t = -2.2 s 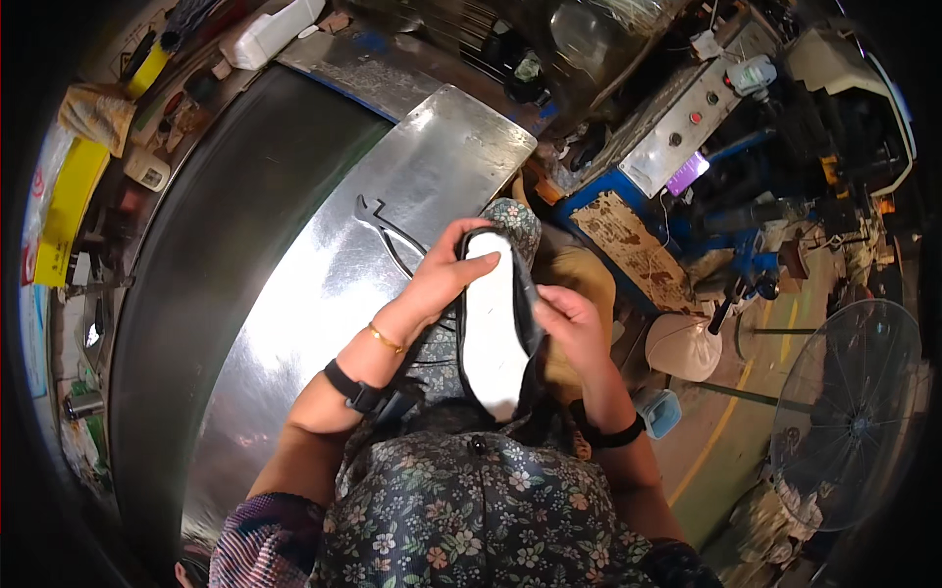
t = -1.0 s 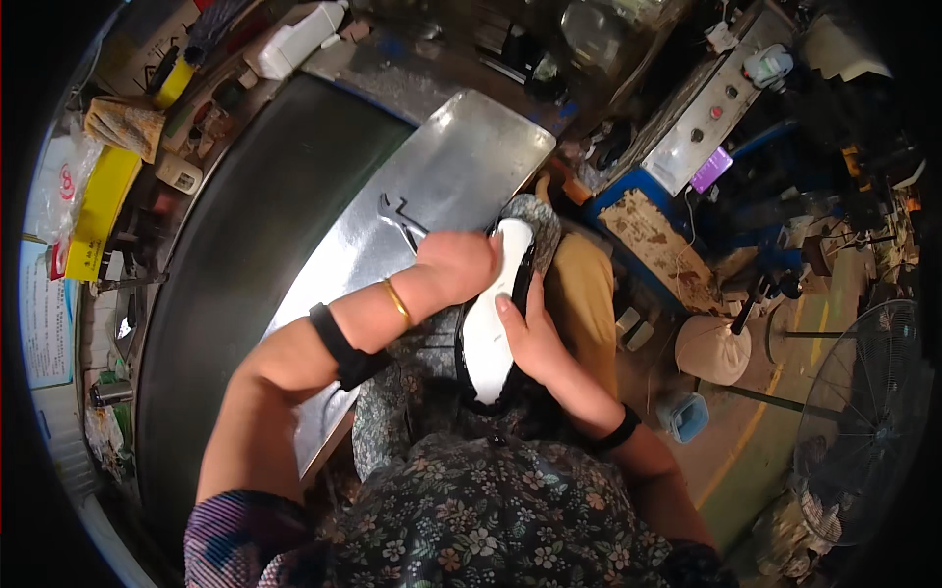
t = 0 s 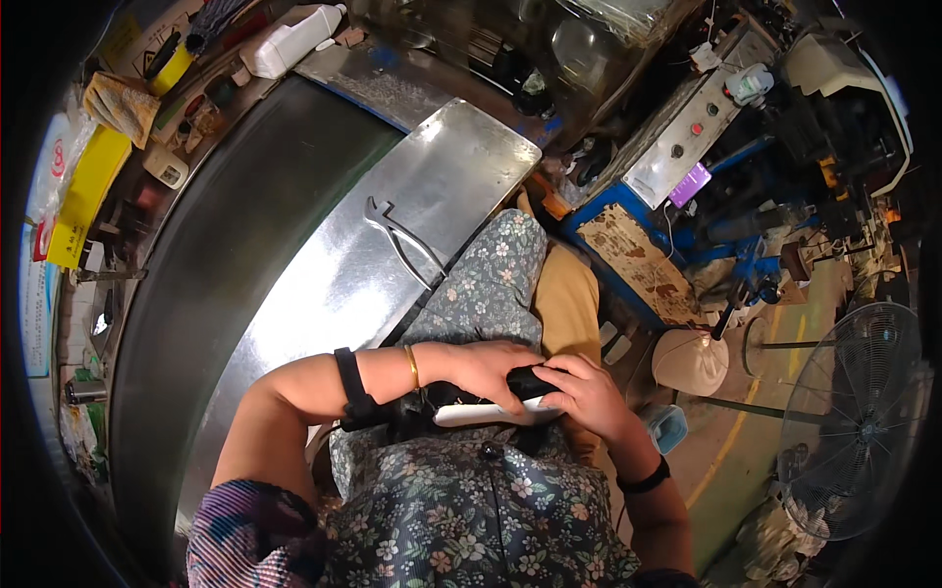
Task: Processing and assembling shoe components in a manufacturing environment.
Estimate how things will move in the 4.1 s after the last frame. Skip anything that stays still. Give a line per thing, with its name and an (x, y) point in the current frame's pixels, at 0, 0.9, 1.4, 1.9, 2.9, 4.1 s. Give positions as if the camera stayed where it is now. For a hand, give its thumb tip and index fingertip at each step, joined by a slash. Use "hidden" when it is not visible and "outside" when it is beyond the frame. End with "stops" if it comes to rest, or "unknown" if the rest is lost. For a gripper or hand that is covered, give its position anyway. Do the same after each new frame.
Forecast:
black shoe with white insole: (497, 400) (522, 388) (486, 409) (526, 382) (534, 374) (503, 399)
metal lasting pliers: (396, 234) (387, 229) (372, 218) (590, 342) (581, 381) (424, 206)
left hand: (518, 410)/(543, 369) (530, 397)/(537, 359) (526, 395)/(545, 354) (523, 389)/(538, 336) (553, 377)/(542, 337) (513, 416)/(542, 356)
right hand: (543, 405)/(542, 371) (397, 261)/(411, 240) (347, 255)/(371, 233) (585, 372)/(591, 369) (583, 392)/(594, 381) (432, 245)/(445, 224)

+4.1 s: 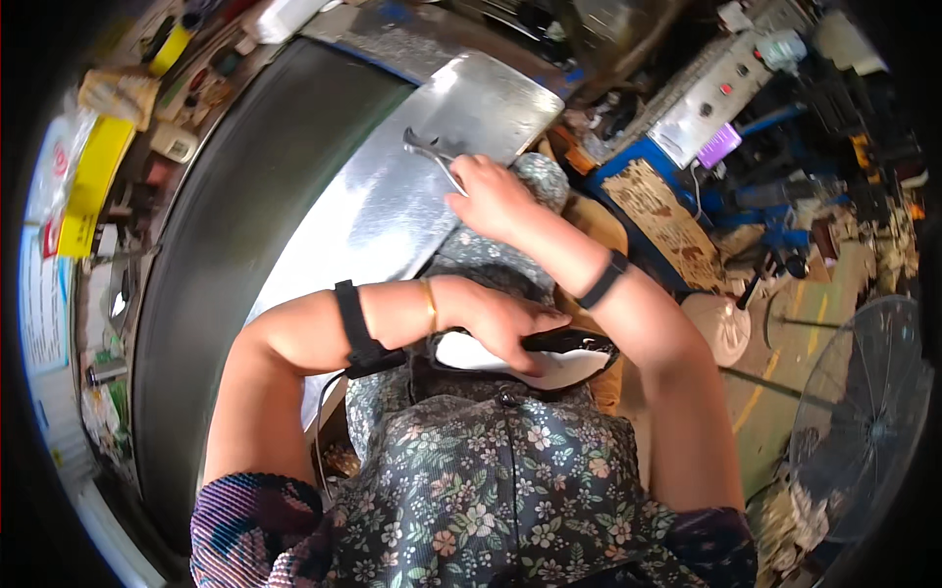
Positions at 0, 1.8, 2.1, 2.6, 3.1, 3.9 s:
black shoe with white insole: (523, 360) (594, 234) (849, 224) (847, 207) (845, 202) (854, 170)
metal lasting pliers: (440, 159) (405, 194) stops
left hand: (531, 378)/(563, 316) (494, 212)/(498, 194) (492, 306)/(502, 291) (497, 296)/(505, 287) (498, 292)/(505, 284) (510, 292)/(515, 284)
right hand: (450, 199)/(464, 177) (615, 289)/(627, 219) (832, 229)/(853, 213) (839, 206)/(852, 193) (822, 208)/(847, 190) (838, 173)/(856, 163)

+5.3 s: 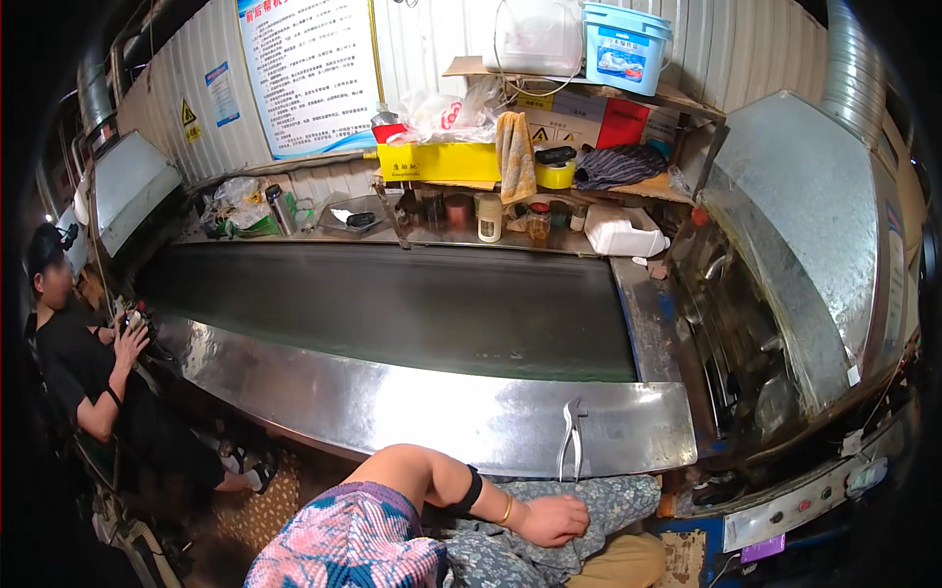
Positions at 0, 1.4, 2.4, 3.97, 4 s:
left hand: (568, 539)/(576, 535) (567, 541)/(576, 537) (592, 472)/(596, 491) (321, 403)/(333, 370) (309, 400)/(319, 363)

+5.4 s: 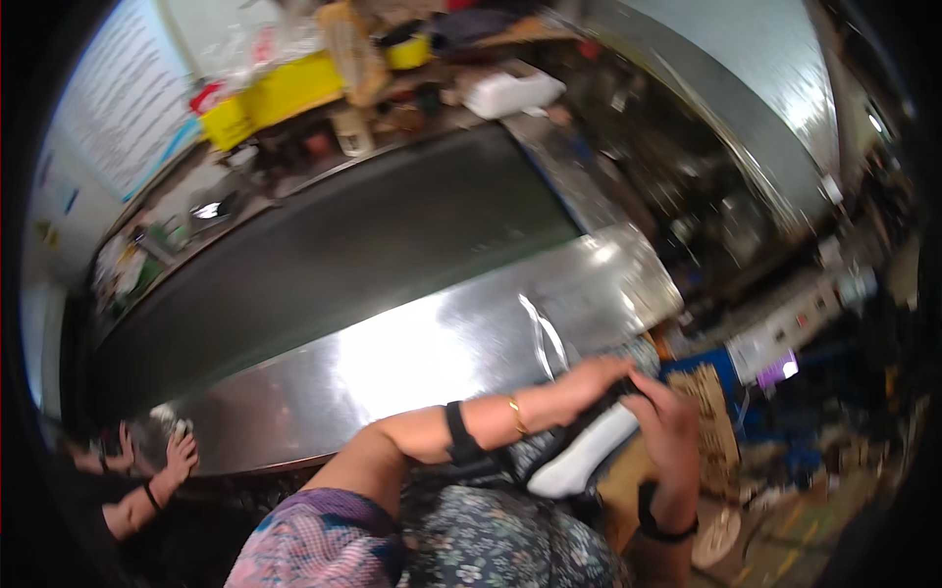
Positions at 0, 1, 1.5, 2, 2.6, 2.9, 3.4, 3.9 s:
metal lasting pliers: (540, 326) (540, 326) (540, 326) (540, 326) (537, 316) (635, 414) (598, 482) (577, 478)
black shoe with white insole: (586, 445) (595, 434) (581, 423) (587, 422) (551, 474) (566, 470) (576, 475) (567, 470)
left hand: (629, 359)/(635, 377) (618, 395)/(622, 369) (583, 379)/(563, 387) (581, 457)/(580, 383) (547, 481)/(562, 442) (548, 488)/(541, 446) (563, 497)/(567, 455) (552, 468)/(557, 441)
right hand: (623, 402)/(635, 378) (607, 416)/(610, 430) (590, 406)/(615, 396) (605, 402)/(615, 390) (526, 325)/(535, 327) (625, 434)/(619, 447) (606, 512)/(599, 520) (580, 508)/(588, 499)

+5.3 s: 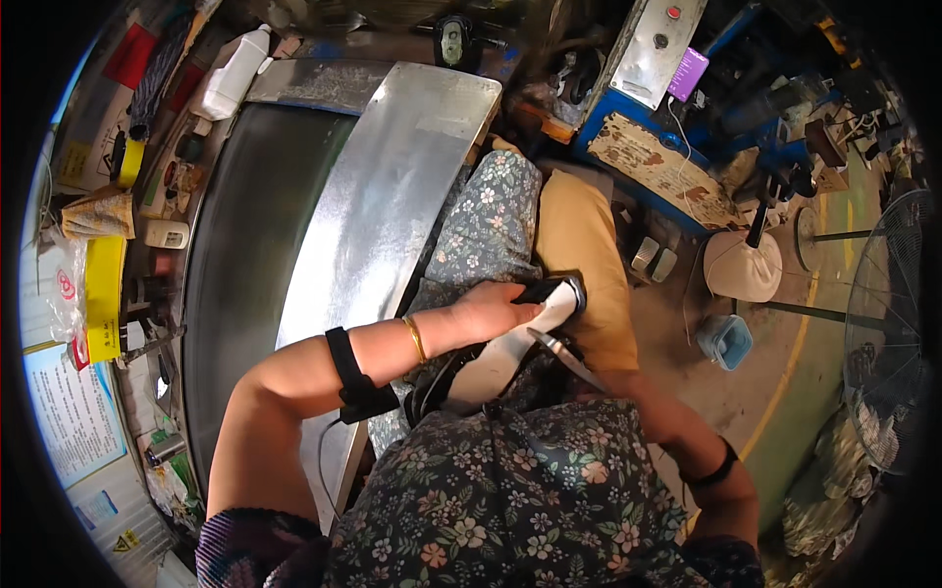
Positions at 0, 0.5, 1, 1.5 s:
metal lasting pliers: (561, 353) (563, 306) (517, 312) (464, 182)
black shoe with white insole: (503, 350) (504, 349) (500, 335) (418, 331)
left hand: (542, 308)/(524, 306) (546, 346)/(517, 289) (483, 383)/(481, 316) (399, 394)/(401, 300)
right hand: (586, 409)/(594, 403) (566, 326)/(573, 331) (530, 345)/(546, 352) (493, 221)/(509, 233)

